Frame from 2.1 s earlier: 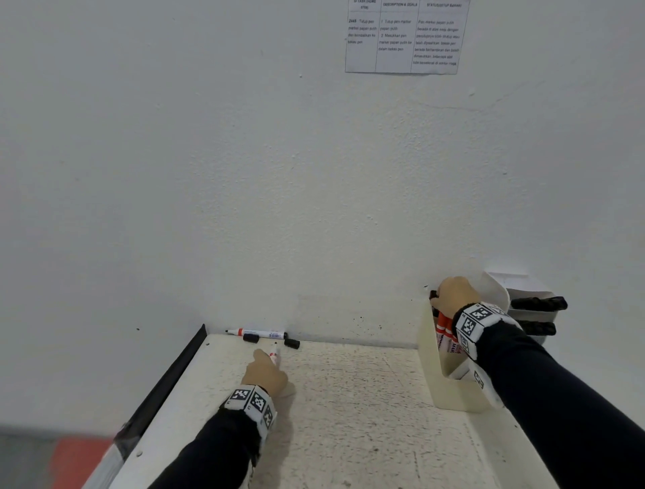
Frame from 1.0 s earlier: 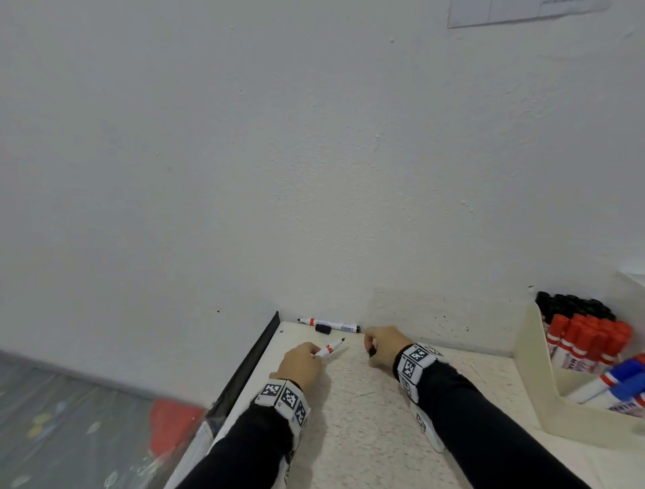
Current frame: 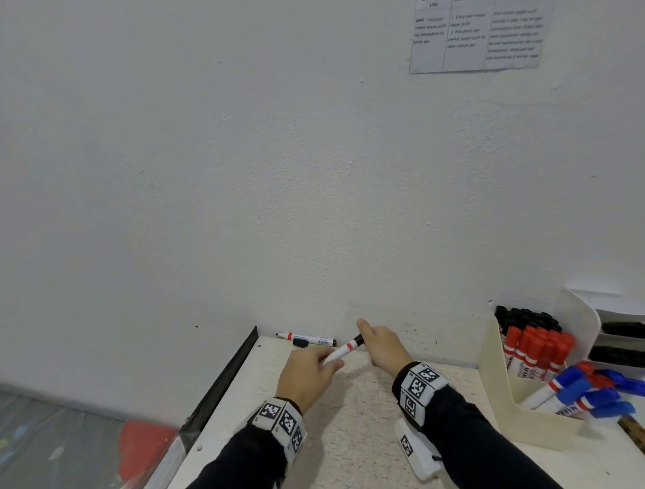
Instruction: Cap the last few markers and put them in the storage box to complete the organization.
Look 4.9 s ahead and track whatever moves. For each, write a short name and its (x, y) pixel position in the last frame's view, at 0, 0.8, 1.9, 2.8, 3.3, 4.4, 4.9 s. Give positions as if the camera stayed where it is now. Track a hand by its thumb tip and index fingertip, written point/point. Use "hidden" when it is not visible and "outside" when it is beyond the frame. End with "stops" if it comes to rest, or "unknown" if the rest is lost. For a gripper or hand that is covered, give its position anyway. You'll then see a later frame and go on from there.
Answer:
white marker with black tip: (340, 352) (472, 291) (507, 318) hidden hidden hidden hidden
black marker cap: (359, 340) (492, 253) hidden hidden hidden hidden hidden
white marker with black tip: (307, 339) (307, 339) (307, 339) (307, 339) (307, 339) (323, 362) (348, 373)
black marker cap: (300, 343) hidden hidden hidden (297, 356) (286, 364) (313, 373)
left hand: (341, 355)/(342, 354) (319, 338)/(310, 333) (308, 350)/(306, 354) (306, 359)/(303, 363) (294, 352)/(297, 352) (276, 361)/(282, 355) (306, 374)/(319, 367)
right hand: (357, 317)/(367, 342) (480, 250)/(479, 252) (515, 305)/(512, 293) (514, 308)/(508, 311) (427, 296)/(427, 297) (335, 361)/(335, 352) (355, 375)/(356, 372)

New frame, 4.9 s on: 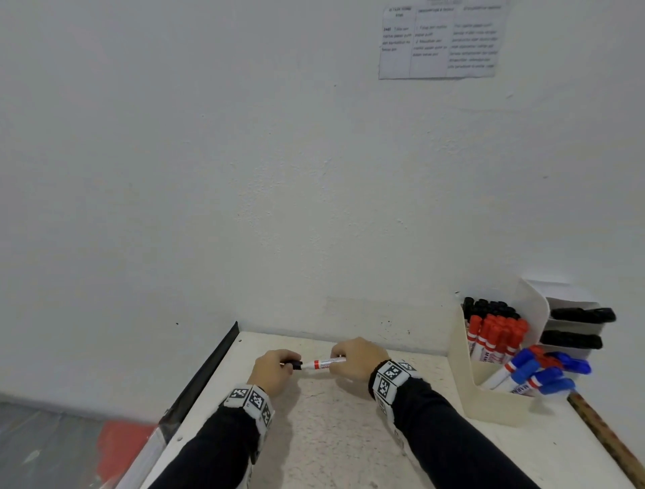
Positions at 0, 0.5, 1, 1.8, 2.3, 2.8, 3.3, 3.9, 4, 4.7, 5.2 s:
white marker with black tip: (324, 363) (349, 375) (366, 368) (498, 270) (492, 280) (484, 285) (486, 290) (614, 300) (615, 307) (612, 298) (569, 303)
black marker cap: (292, 364) hidden hidden (526, 240) (511, 252) (499, 251) (502, 257) outside outside outside (591, 303)
pair of blue-capped markers: (513, 373) (513, 373) (513, 373) (527, 371) (501, 352) (487, 358) (486, 364) (485, 362) (485, 363) (490, 366) (513, 372)
left hand: (285, 365)/(298, 358) (326, 351)/(340, 361) (346, 339)/(359, 348) (528, 396)/(529, 348) (505, 363)/(508, 352) (506, 367)/(490, 335) (494, 380)/(482, 343) (495, 378)/(481, 348) (496, 378)/(482, 348) (489, 381)/(485, 350) (501, 379)/(496, 356)
right hand: (332, 364)/(333, 362) (339, 375)/(340, 379) (356, 365)/(367, 384) (514, 246)/(520, 220) (506, 261)/(502, 254) (499, 259)/(488, 253) (500, 262)/(493, 257) (639, 261)/(640, 252) (640, 277)/(642, 269) outside/(639, 284) (587, 297)/(574, 287)

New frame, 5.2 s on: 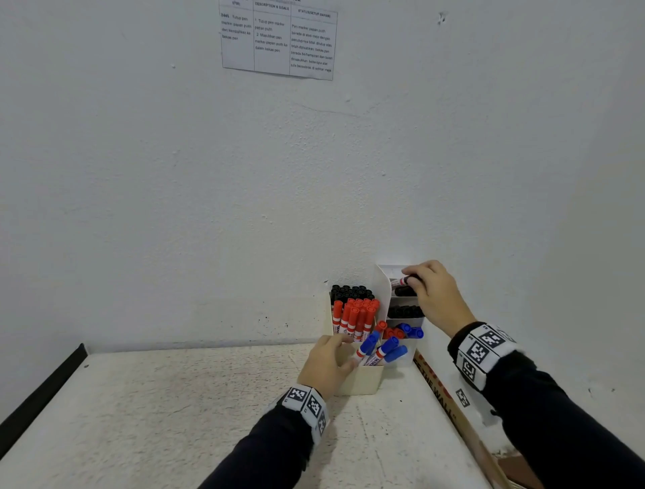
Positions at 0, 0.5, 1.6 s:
pair of blue-capped markers: (365, 347) (365, 347) (347, 349)
pair of blue-capped markers: (387, 352) (387, 352) (374, 350)
left hand: (355, 354)/(353, 335) (357, 354)/(348, 332) (339, 365)/(347, 337)
right hand: (410, 275)/(404, 268) (398, 292)/(399, 296) (374, 354)/(370, 325)

